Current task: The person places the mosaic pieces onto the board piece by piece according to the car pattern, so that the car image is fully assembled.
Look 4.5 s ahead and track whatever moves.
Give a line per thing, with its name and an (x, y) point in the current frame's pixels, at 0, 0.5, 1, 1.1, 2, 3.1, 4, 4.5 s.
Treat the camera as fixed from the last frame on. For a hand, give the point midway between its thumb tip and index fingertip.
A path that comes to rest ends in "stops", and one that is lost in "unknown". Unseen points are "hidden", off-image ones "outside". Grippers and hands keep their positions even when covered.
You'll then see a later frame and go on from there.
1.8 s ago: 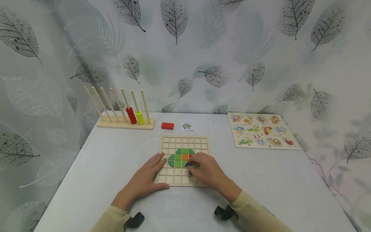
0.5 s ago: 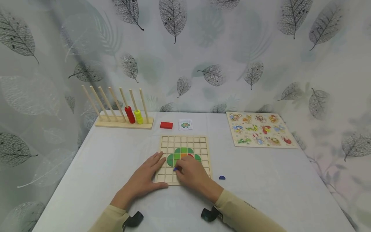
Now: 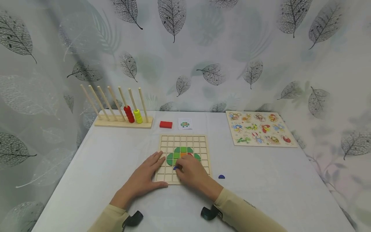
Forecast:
right hand: (178, 169) (178, 169) (178, 170) (178, 169) (187, 166) (211, 163) (218, 169) (220, 177)

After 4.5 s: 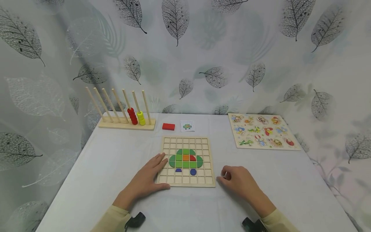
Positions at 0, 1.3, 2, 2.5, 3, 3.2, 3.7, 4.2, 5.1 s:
blue semicircle mosaic piece: hidden (224, 173) (223, 170) (218, 167) (211, 165) (209, 165) (204, 164) (197, 165) (186, 167)
right hand: (222, 179) (226, 176) (224, 173) (219, 170) (213, 168) (210, 168) (204, 167) (197, 168) (186, 170)

